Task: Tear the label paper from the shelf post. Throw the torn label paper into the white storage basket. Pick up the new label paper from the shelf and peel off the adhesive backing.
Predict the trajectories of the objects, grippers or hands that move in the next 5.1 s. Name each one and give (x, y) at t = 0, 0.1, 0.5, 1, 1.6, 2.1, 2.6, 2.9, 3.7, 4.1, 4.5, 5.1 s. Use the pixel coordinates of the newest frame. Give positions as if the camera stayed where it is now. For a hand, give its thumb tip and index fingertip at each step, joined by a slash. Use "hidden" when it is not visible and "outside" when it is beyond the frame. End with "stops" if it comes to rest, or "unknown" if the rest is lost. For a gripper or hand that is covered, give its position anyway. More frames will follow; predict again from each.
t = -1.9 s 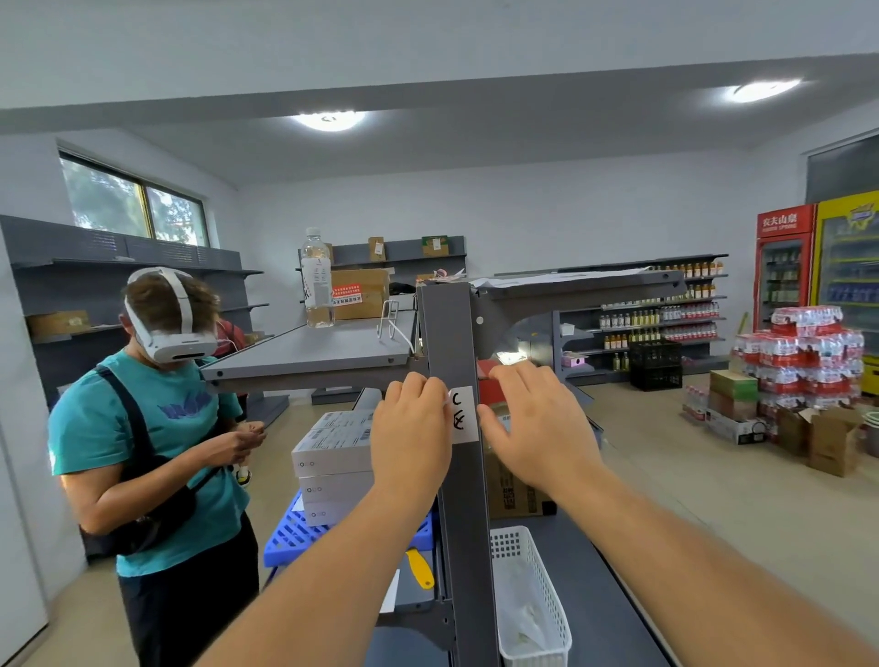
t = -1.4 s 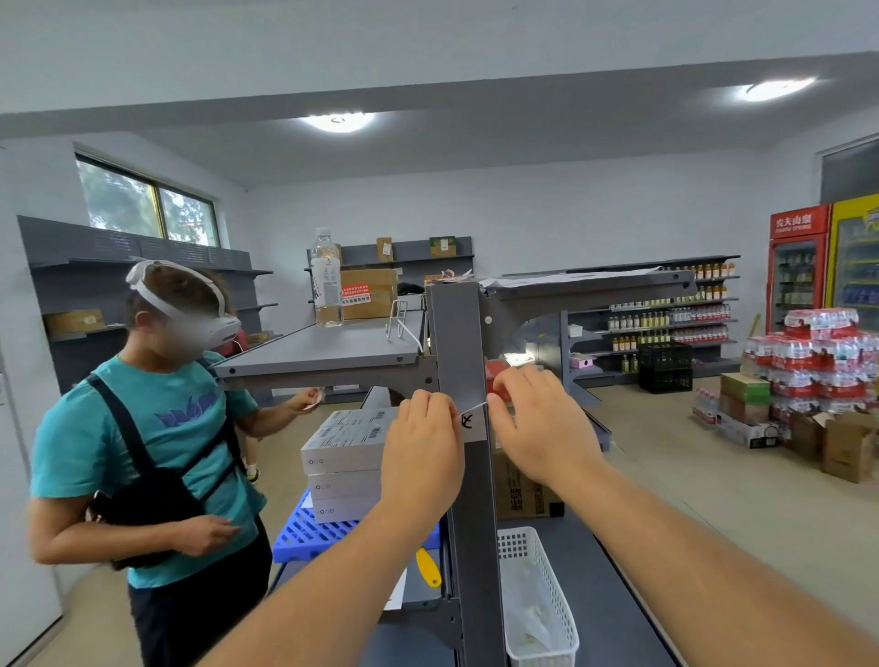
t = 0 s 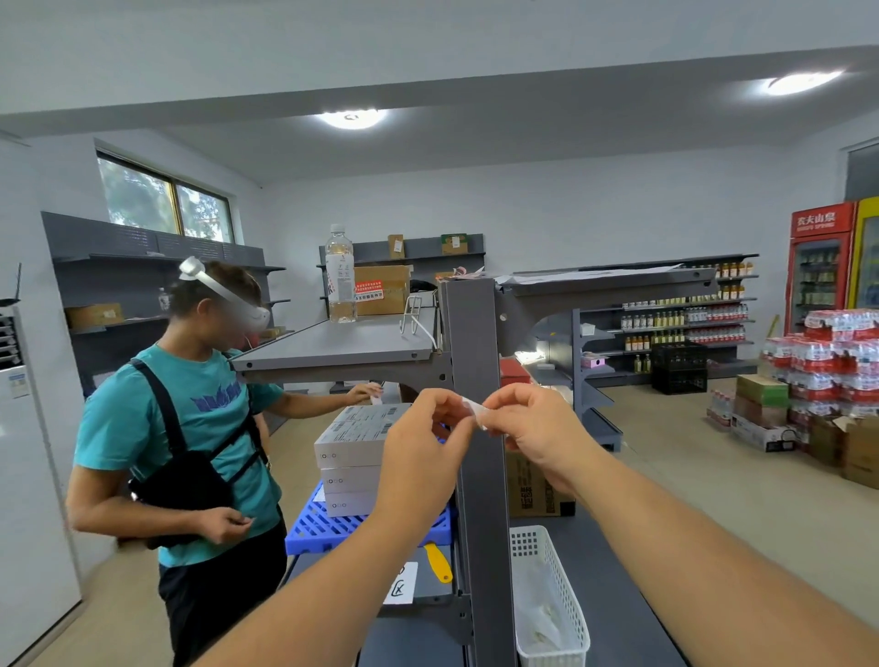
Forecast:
white label marked C: (477, 410) (479, 406) (481, 407) (488, 416) (540, 462) (533, 516) hidden hidden hidden hidden hidden hidden
white label marked D: (402, 583) (402, 583) (402, 583) (402, 583) (402, 583) (402, 583) (402, 583) (402, 583) (416, 570) (437, 539) (466, 496) (460, 488)
left hand: (473, 416)/(470, 406) (474, 413)/(477, 408) (474, 421)/(479, 406) (485, 420)/(482, 413) (436, 439)/(443, 430) (406, 486)/(418, 474) (393, 511)/(404, 502) (412, 543)/(417, 537) (406, 583)/(406, 580) (414, 523)/(421, 528) (447, 496)/(450, 496) (460, 464)/(463, 467)
right hand: (482, 416)/(480, 410) (481, 419)/(475, 414) (492, 410)/(477, 414) (494, 418)/(487, 417) (546, 459)/(540, 458) (537, 514)/(536, 512) (541, 526)/(535, 538) (545, 520)/(533, 532) (559, 505)/(548, 516) (526, 492)/(517, 508) (480, 468)/(475, 507) (479, 468)/(472, 478)

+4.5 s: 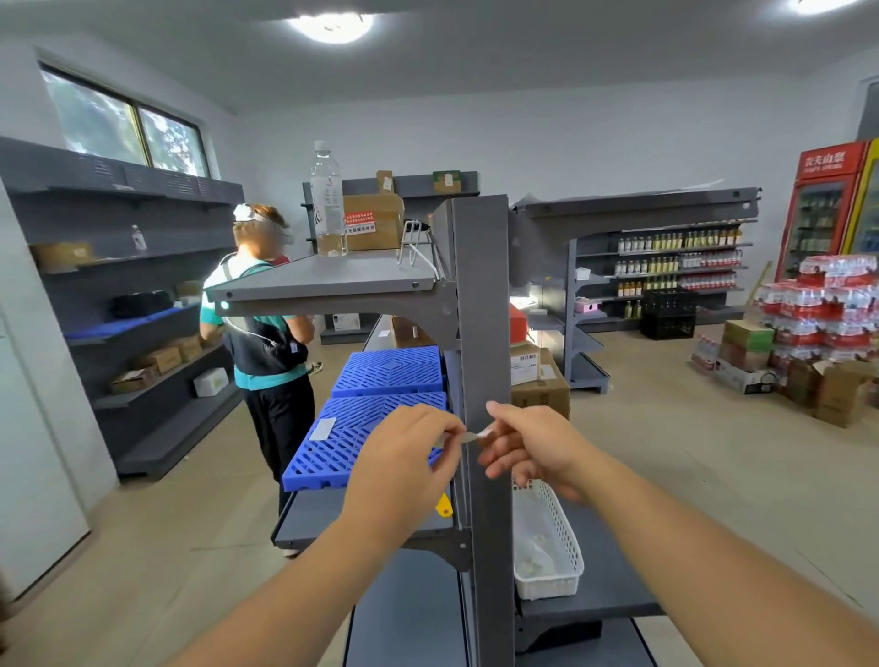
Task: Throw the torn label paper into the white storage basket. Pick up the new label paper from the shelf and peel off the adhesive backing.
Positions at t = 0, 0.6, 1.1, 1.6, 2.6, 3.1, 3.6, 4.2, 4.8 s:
white label marked D: (475, 435) (470, 426) (480, 428) (473, 431) (487, 447) (494, 449) (505, 453) (493, 428) (486, 425)
translucent label backing sheet: hidden hidden hidden hidden hidden hidden hidden (535, 421) (569, 463)
left hand: (454, 435)/(457, 435) (468, 402)/(470, 405) (474, 406)/(480, 414) (469, 407)/(478, 418) (487, 412)/(492, 412) (493, 415)/(499, 416) (488, 412)/(505, 416) (468, 407)/(482, 419) (446, 403)/(460, 415)
right hand: (487, 407)/(482, 445) (487, 406)/(480, 416) (509, 400)/(501, 408) (506, 402)/(499, 413) (491, 406)/(486, 420) (497, 413)/(492, 423) (498, 413)/(495, 424) (521, 421)/(519, 435) (576, 465)/(584, 477)

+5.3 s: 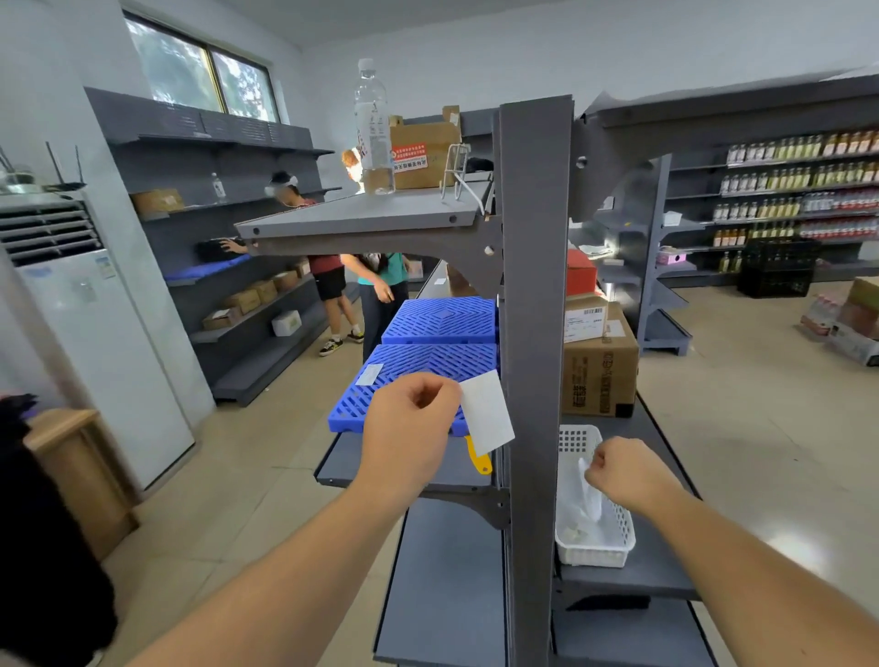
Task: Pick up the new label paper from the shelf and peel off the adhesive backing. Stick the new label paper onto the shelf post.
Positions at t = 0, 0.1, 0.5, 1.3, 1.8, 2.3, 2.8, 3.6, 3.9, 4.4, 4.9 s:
white label marked D: (486, 411) (480, 414) (484, 413) (548, 364) (549, 353) (557, 303) (543, 304) (535, 301) stops
left hand: (447, 384)/(459, 402) (443, 386)/(453, 404) (450, 389)/(458, 406) (517, 362)/(534, 365) (544, 334)/(567, 347) (509, 317)/(509, 316) (518, 302)/(523, 303) (514, 292)/(518, 299) (514, 290)/(519, 308) (516, 289)/(502, 309) (515, 279)/(497, 314)
right hand: (601, 474)/(611, 485) (596, 473)/(601, 481) (596, 452)/(584, 455) (533, 396)/(547, 394) (566, 356)/(560, 360) (578, 300)/(570, 307) (567, 295)/(564, 300) (558, 286)/(554, 293) (559, 286)/(554, 296) (558, 287)/(571, 298) (554, 280)/(566, 300)

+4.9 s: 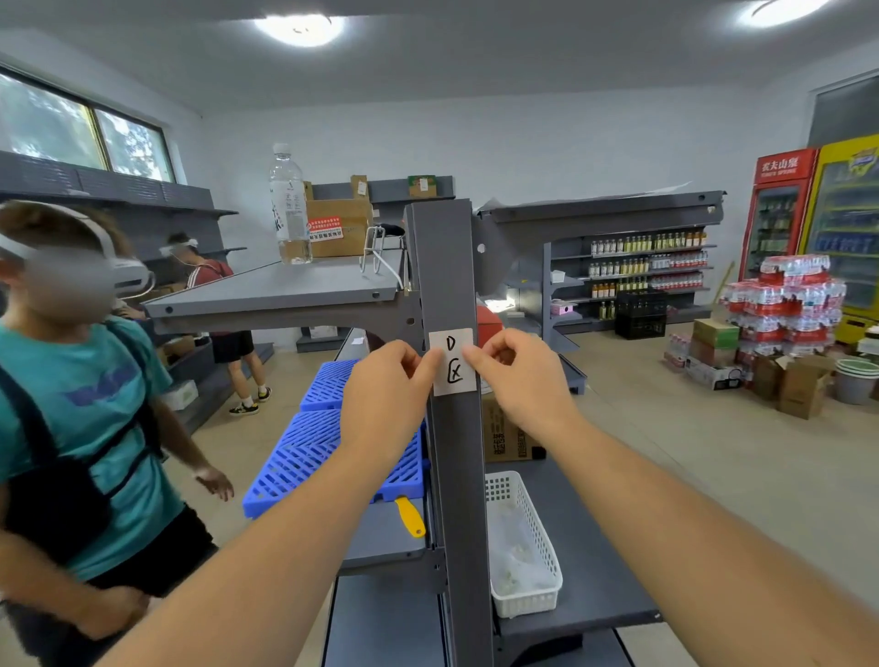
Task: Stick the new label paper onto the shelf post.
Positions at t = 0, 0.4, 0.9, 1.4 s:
left hand: (434, 345)/(420, 377) (444, 386)/(422, 402) (432, 384)/(422, 403) (434, 325)/(418, 372)
right hand: (467, 344)/(479, 361) (462, 393)/(482, 397) (476, 381)/(480, 387) (468, 325)/(479, 342)

